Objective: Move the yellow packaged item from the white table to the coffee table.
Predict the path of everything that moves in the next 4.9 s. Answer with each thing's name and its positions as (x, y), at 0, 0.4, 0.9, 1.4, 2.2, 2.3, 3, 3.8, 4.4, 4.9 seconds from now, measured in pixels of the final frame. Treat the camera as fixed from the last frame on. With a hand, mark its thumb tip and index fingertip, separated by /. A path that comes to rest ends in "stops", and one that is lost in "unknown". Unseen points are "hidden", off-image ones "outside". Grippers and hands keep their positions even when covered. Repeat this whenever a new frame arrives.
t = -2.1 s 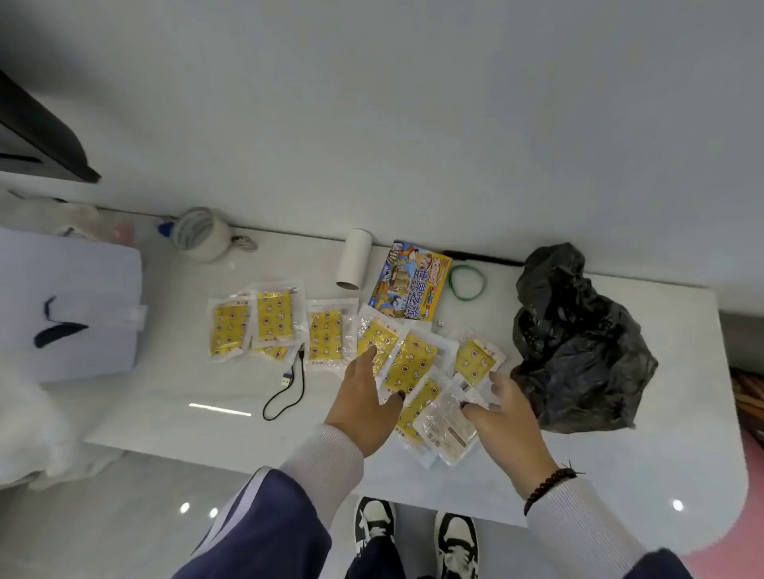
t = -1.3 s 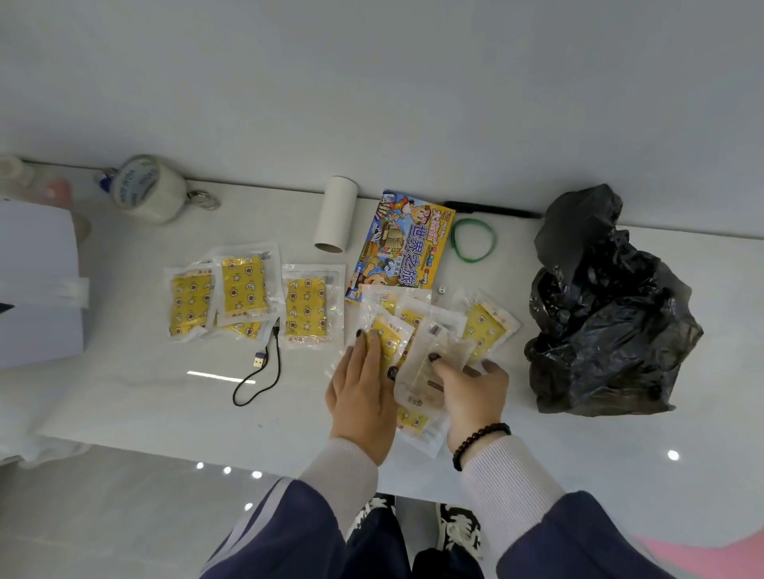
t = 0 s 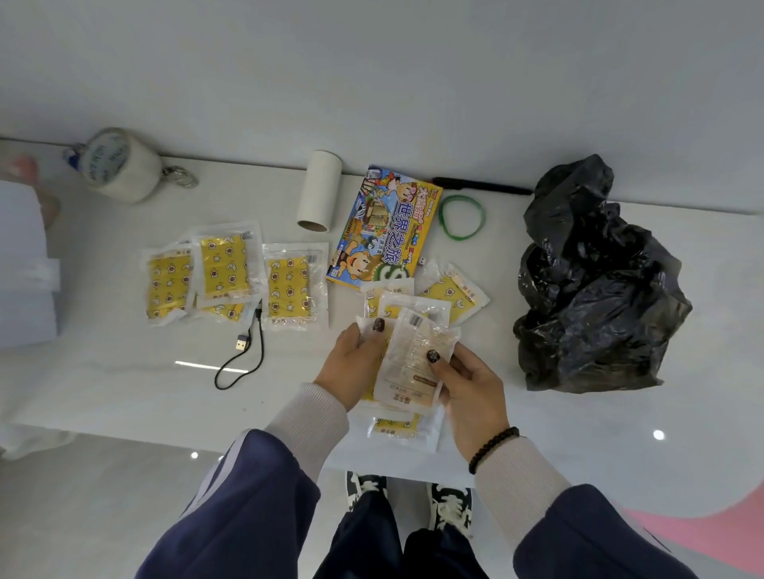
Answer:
large bunch of yellow packets: (403, 361) (404, 369) (391, 377) (352, 384) (350, 454) (342, 491) hidden hidden hidden hidden
yellow packet in clear wrapper: (451, 296) (451, 296) (451, 296) (443, 326) hidden hidden hidden hidden hidden hidden
left hand: (388, 327)/(389, 336) (410, 380)/(385, 338) (389, 391)/(366, 355) (352, 398)/(335, 366) (358, 507)/(328, 414) (356, 555)/(326, 451) unknown
right hand: (429, 359)/(431, 338) (433, 376)/(428, 346) (470, 358)/(473, 324) (435, 336)/(465, 279) (560, 392)/(534, 334) (617, 411)/(581, 345) unknown

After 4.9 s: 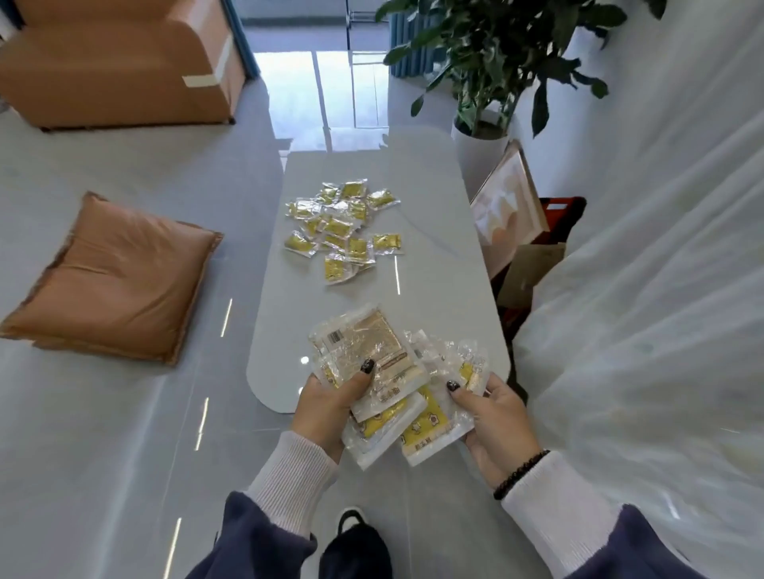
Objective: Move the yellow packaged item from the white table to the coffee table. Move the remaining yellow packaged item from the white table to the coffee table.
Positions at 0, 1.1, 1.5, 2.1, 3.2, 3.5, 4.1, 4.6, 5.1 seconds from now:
large bunch of yellow packets: (377, 382) (332, 248) (322, 266) (332, 260) (330, 260) (330, 260) (330, 260) hidden hidden
yellow packet in clear wrapper: (461, 372) (374, 232) (355, 259) (376, 263) (376, 266) (376, 267) (376, 267) hidden hidden
left hand: (376, 372)/(365, 361) (320, 238)/(323, 241) (313, 259)/(315, 258) (322, 269)/(322, 265) (392, 184)/(399, 184) (414, 182)/(427, 186) (414, 243)/(437, 242) outside unknown
right hand: (448, 390)/(445, 368) (373, 248)/(367, 236) (355, 271)/(351, 262) (376, 274)/(383, 269) (462, 208)/(451, 198) (475, 206)/(463, 196) (476, 308)/(473, 285) outside unknown

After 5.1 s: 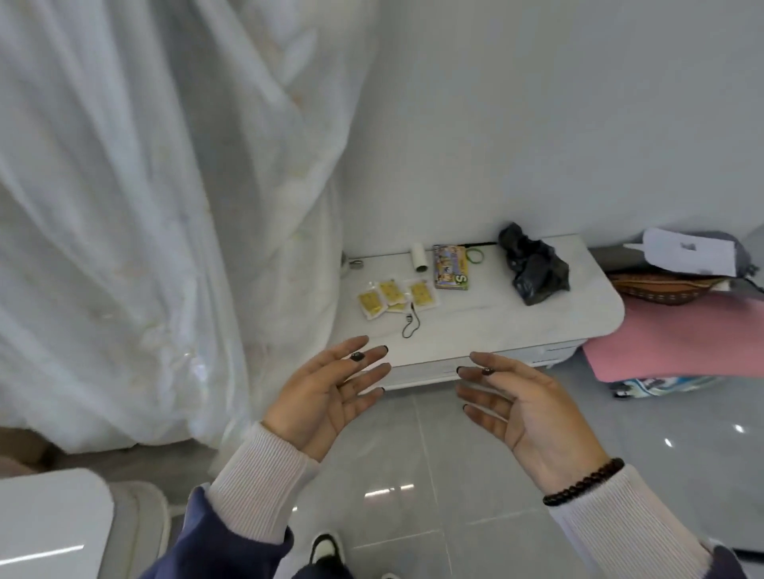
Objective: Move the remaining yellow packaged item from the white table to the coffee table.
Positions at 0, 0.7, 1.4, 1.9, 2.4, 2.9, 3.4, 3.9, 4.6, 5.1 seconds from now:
small bunch of yellow packets: (394, 297) (394, 297) (394, 297) (394, 295) (397, 297) (397, 298) (397, 302) (397, 301) (413, 293) (470, 276)
left hand: (357, 359)/(370, 341) (444, 242)/(448, 237) (407, 291)/(404, 289) (395, 294)/(360, 308) (398, 296)/(371, 306) (400, 301)/(372, 301) (404, 303)/(380, 298) (406, 298)/(389, 295) (433, 286)/(408, 295) (500, 271)/(462, 273)
right hand: (482, 375)/(466, 356) (520, 244)/(510, 233) (472, 278)/(465, 274) (434, 296)/(438, 300) (422, 293)/(429, 300) (422, 290)/(427, 285) (414, 293)/(413, 297) (417, 293)/(410, 291) (435, 278)/(430, 275) (487, 256)/(477, 247)

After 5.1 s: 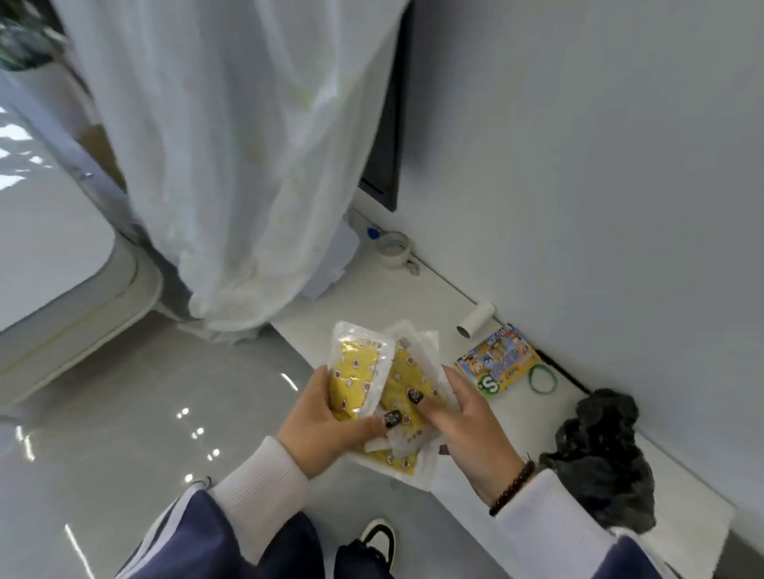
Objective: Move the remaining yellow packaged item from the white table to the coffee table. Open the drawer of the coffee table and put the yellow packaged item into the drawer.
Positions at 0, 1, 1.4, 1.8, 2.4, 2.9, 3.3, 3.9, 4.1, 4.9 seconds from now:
small bunch of yellow packets: (382, 394) outside outside outside outside outside outside outside outside outside
left hand: (389, 434)/(361, 380) outside outside outside outside outside outside outside outside outside
right hand: (416, 397)/(408, 373) outside outside outside outside outside outside outside outside outside

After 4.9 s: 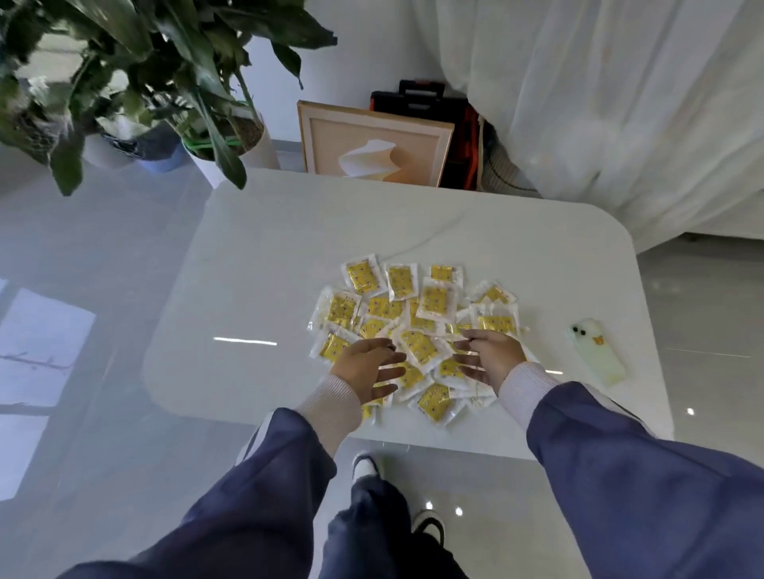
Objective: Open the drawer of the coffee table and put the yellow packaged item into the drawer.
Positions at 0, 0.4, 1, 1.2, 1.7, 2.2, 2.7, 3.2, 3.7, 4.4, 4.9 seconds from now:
white drawer with clear handle: hidden hidden (395, 443) (395, 443) (395, 443) (395, 443) (395, 443) (391, 438) (392, 467) (389, 510) (391, 516)
left hand: (392, 350)/(396, 344) (377, 379)/(384, 368) (379, 412)/(384, 396) (386, 416)/(389, 402) (393, 415)/(393, 401) (392, 425)/(390, 406) (362, 457)/(374, 435) (363, 471)/(381, 450) (381, 463)/(377, 447) (361, 520)/(355, 500) (366, 521)/(352, 505)
right hand: (469, 346)/(460, 335) (449, 377)/(436, 363) (429, 409)/(417, 399) (417, 416)/(412, 404) (412, 417)/(409, 405) (411, 426)/(412, 411) (403, 469)/(391, 457) (397, 481)/(395, 450) (405, 473)/(397, 457) (407, 526)/(400, 509) (408, 534)/(412, 513)

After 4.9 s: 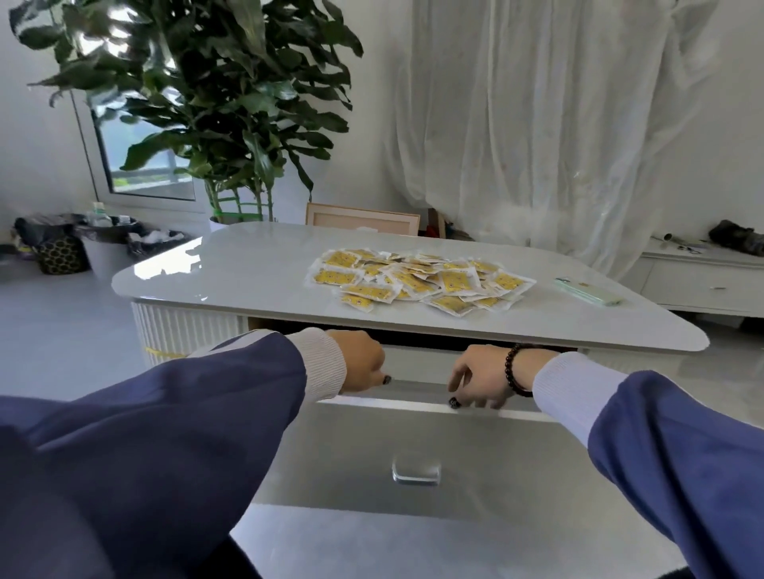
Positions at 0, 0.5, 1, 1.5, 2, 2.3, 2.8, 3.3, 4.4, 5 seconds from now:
white drawer with clear handle: (417, 473) (416, 450) stops
yellow packet in clear wrapper: (371, 291) (371, 291) (372, 288) (379, 278) (381, 328) (380, 340) (363, 341) (303, 304) (339, 260) (339, 272)
yellow packet in clear wrapper: (450, 303) (450, 303) (450, 303) (445, 302) (437, 312) (432, 314) (381, 332) (304, 303) (342, 258) (342, 271)
yellow packet in clear wrapper: (357, 302) (357, 302) (357, 302) (357, 302) (357, 302) (357, 302) (357, 302) (365, 292) (463, 311) (435, 261)
left hand: (387, 372)/(364, 374) (387, 327)/(385, 292) (383, 293)/(346, 282) (379, 291)/(373, 248) (373, 339)/(375, 292) (371, 339)/(381, 321) (374, 326)/(368, 312) (306, 307)/(308, 282) (335, 264)/(348, 255) (333, 273)/(348, 266)
right hand: (451, 401)/(451, 391) (463, 334)/(464, 339) (459, 297)/(465, 300) (437, 338)/(444, 303) (443, 332)/(440, 323) (440, 323)/(427, 308) (404, 334)/(386, 332) (352, 330)/(344, 297) (456, 291)/(444, 295) (440, 256)/(444, 271)

